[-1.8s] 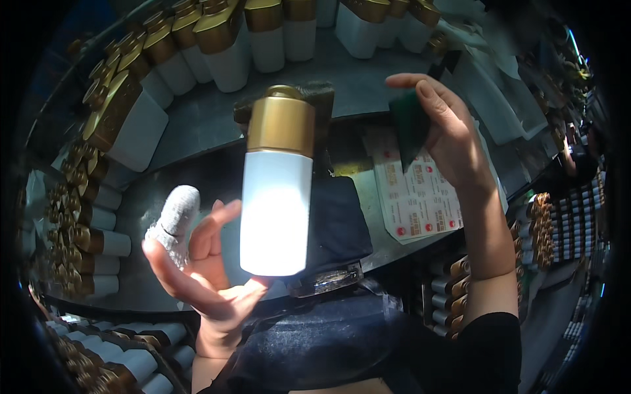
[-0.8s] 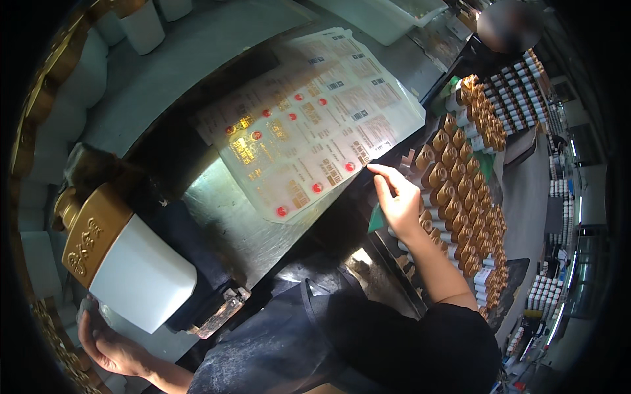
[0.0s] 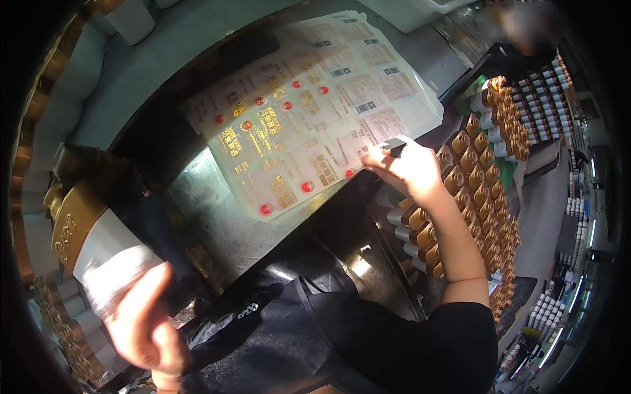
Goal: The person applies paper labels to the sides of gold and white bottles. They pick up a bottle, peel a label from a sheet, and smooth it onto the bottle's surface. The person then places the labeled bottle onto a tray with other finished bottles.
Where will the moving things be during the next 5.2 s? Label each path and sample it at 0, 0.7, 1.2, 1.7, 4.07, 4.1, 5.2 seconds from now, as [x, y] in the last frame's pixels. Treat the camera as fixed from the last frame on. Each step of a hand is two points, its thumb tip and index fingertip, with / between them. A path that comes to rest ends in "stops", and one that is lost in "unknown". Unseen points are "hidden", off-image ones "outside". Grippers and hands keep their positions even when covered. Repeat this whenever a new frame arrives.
gold and white bottle: [104, 246] [104, 246] [104, 246] [100, 253] [117, 239] [117, 239] [110, 244]
green squeegee with metal gauge strip: [394, 163] [400, 170] [405, 279] [259, 252] [179, 283] [180, 283] [195, 297]
front label with red logo: [355, 163] [354, 164] [301, 258] [170, 240] [116, 273] stops
left hand: [168, 318]/[145, 271] [313, 191]/[324, 160] [276, 246]/[293, 212] [105, 273]/[74, 247] [113, 289]/[68, 241] [112, 289]/[68, 242] [148, 330]/[90, 269]
right hand: [373, 166]/[368, 159] [375, 168]/[376, 158] [329, 301]/[309, 282] [204, 229]/[209, 231] [144, 268]/[126, 183] [145, 269]/[127, 184] [199, 293]/[148, 271]

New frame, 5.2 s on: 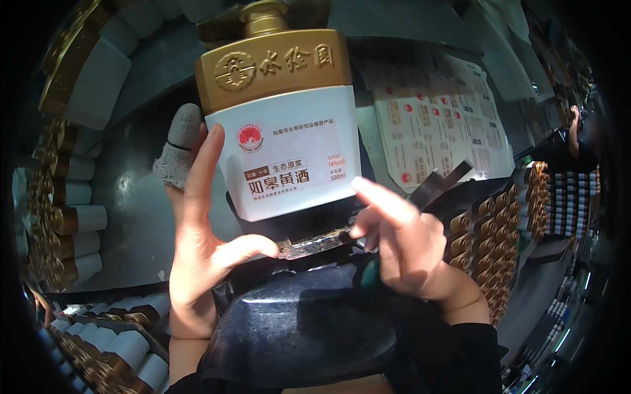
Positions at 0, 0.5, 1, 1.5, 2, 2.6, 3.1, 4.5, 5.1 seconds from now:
green squeegee with metal gauge strip: [409, 212] [350, 229] [347, 227] [347, 227] [347, 227] [348, 227] [349, 227] [391, 175] [301, 111]
front label with red logo: [291, 158] [297, 154] [296, 153] [296, 150] [295, 151] [296, 151] [297, 150] [281, 158] [277, 162]
left hand: [280, 248]/[218, 136] [276, 156]/[299, 121] [272, 166]/[303, 124] [282, 165]/[320, 142] [283, 175]/[320, 147] [272, 169]/[315, 143] [277, 170]/[318, 143] [270, 182]/[201, 95] [231, 194]/[194, 119]
right hand: [384, 216]/[364, 170] [319, 259]/[299, 225] [314, 258]/[297, 222] [314, 258]/[294, 217] [319, 258]/[297, 220] [319, 257]/[296, 220] [316, 256]/[295, 223] [347, 129]/[372, 134] [301, 126]/[268, 116]

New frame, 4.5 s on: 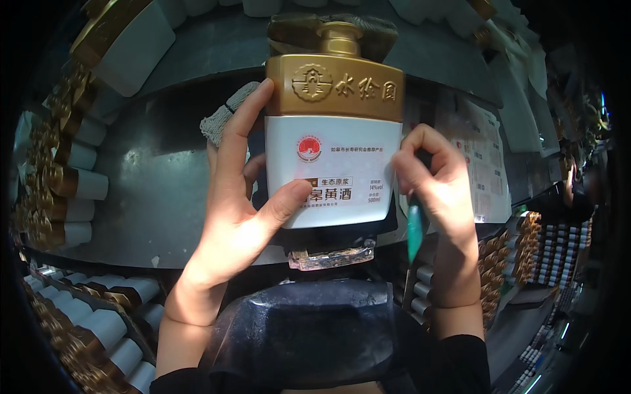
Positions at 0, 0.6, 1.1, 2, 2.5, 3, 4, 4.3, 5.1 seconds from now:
gold and white bottle: [333, 136] [333, 133] [333, 133] [333, 133] [313, 138] [291, 139] [281, 135] [277, 135] [335, 137]
green squeegee with metal gauge strip: [416, 207] [370, 135] [391, 167] [284, 156] [472, 230] [470, 223] [470, 227] [471, 232] [504, 157]
front label with red logo: [340, 172] [334, 175] [334, 175] [289, 170] [273, 168] [245, 180] [252, 163] [252, 164] [335, 177]
small neck label: hidden hidden hidden hidden hidden [451, 197] [457, 204] [458, 212] [469, 94]
left hand: [314, 192]/[260, 89] [278, 195]/[248, 111] [242, 175]/[238, 121] [177, 168]/[177, 130] [188, 140]/[190, 107] [165, 108]/[158, 82] [160, 130]/[158, 94] [163, 128]/[160, 93] [243, 66]/[262, 43]
right hand: [387, 157]/[405, 167] [361, 148]/[342, 132] [378, 172]/[366, 157] [278, 227]/[292, 219] [472, 230]/[460, 230] [455, 225]/[458, 209] [446, 227]/[461, 207] [452, 231]/[464, 213] [476, 133]/[470, 93]

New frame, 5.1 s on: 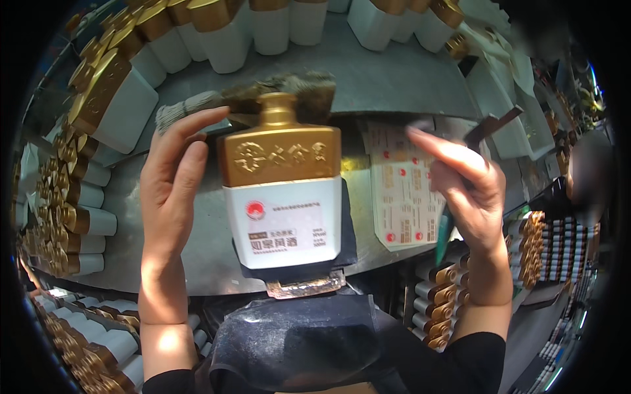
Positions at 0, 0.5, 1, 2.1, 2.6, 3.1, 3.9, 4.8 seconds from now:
gold and white bottle: [284, 192] [278, 190] [283, 194] [283, 192] [282, 192] [282, 192] [281, 190] [296, 181]
green squeegee with metal gauge strip: [458, 187] [365, 147] [369, 148] [358, 122] [357, 122] [358, 121] [417, 176] [444, 206]
front label with red logo: [286, 227] [288, 235] [290, 241] [293, 242] [292, 243] [292, 245] [283, 237] [281, 233]
small neck label: [417, 126] [281, 129] [287, 132] [284, 134] [282, 134] [284, 136] [273, 128] hidden
left hand: [199, 145]/[214, 117] [267, 125]/[260, 105] [265, 135]/[258, 115] [269, 139]/[267, 117] [267, 140]/[265, 119] [265, 143]/[264, 125] [225, 147]/[242, 123] [289, 172]/[280, 128]
right hand: [427, 166]/[416, 126] [339, 150]/[296, 116] [313, 111]/[318, 120] [303, 124]/[317, 111] [302, 124]/[320, 112] [301, 124]/[320, 110] [376, 149]/[376, 144] [420, 181]/[415, 183]

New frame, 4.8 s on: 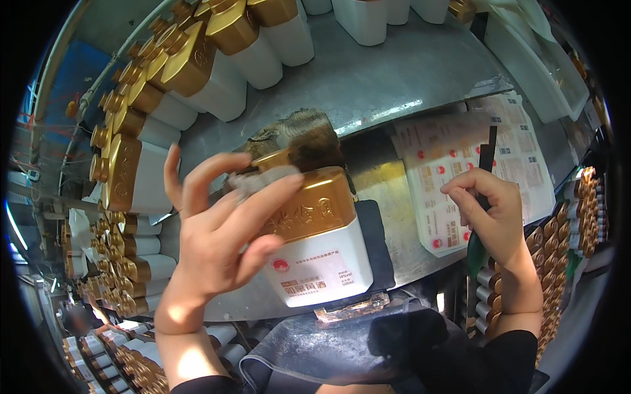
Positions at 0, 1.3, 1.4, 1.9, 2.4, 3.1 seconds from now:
gold and white bottle: [311, 234] [538, 336] [543, 344] [497, 351] [497, 337] hidden
green squeegee with metal gauge strip: [481, 217] [528, 366] [529, 374] [489, 357] [488, 346] [516, 217]
front label with red logo: [312, 274] [511, 345] [523, 340] hidden hidden hidden
left hand: [296, 236]/[286, 182] [150, 251]/[154, 175] [152, 248]/[158, 170] [201, 152]/[223, 96] [339, 247]/[340, 183] [161, 215]/[122, 217]
right hand: [452, 194]/[448, 194] [539, 340]/[536, 323] [551, 341]/[546, 333] [508, 346]/[504, 350] [508, 335]/[506, 336] [502, 183]/[494, 184]

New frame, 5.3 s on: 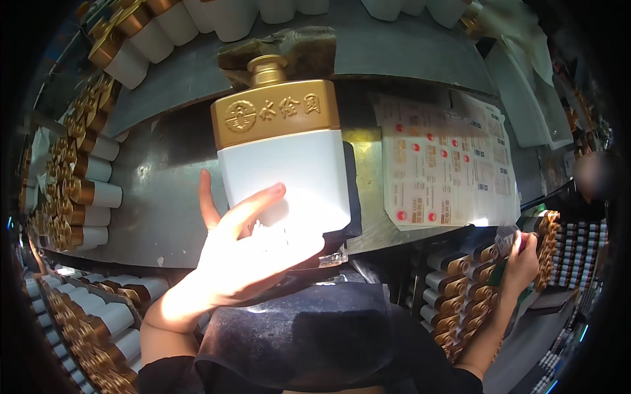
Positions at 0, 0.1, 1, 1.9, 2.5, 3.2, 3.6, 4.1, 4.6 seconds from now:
gold and white bottle: [281, 158] [286, 155] [282, 143] stops
green squeegee with metal gauge strip: [523, 286] [515, 279] [468, 171] [383, 210] [376, 214] [374, 193] [378, 197] [373, 198] [375, 220]
back label with barcode: [507, 239] [504, 229] [342, 247] [292, 178] [295, 171] [291, 179] [295, 177] stops
left hand: [287, 245]/[304, 224] [286, 243]/[289, 210] [242, 116]/[248, 93] [271, 172]/[218, 89] [285, 197]/[225, 100] [260, 143]/[223, 84] [263, 143]/[224, 84] [262, 151]/[224, 85] [278, 205]/[227, 110]
right hand: [518, 233]/[523, 236] [518, 226]/[522, 229] [390, 222]/[404, 223] [329, 186]/[362, 108] [324, 199]/[357, 113] [323, 150]/[356, 91] [327, 159]/[357, 97] [326, 153]/[353, 96] [321, 207]/[358, 105]

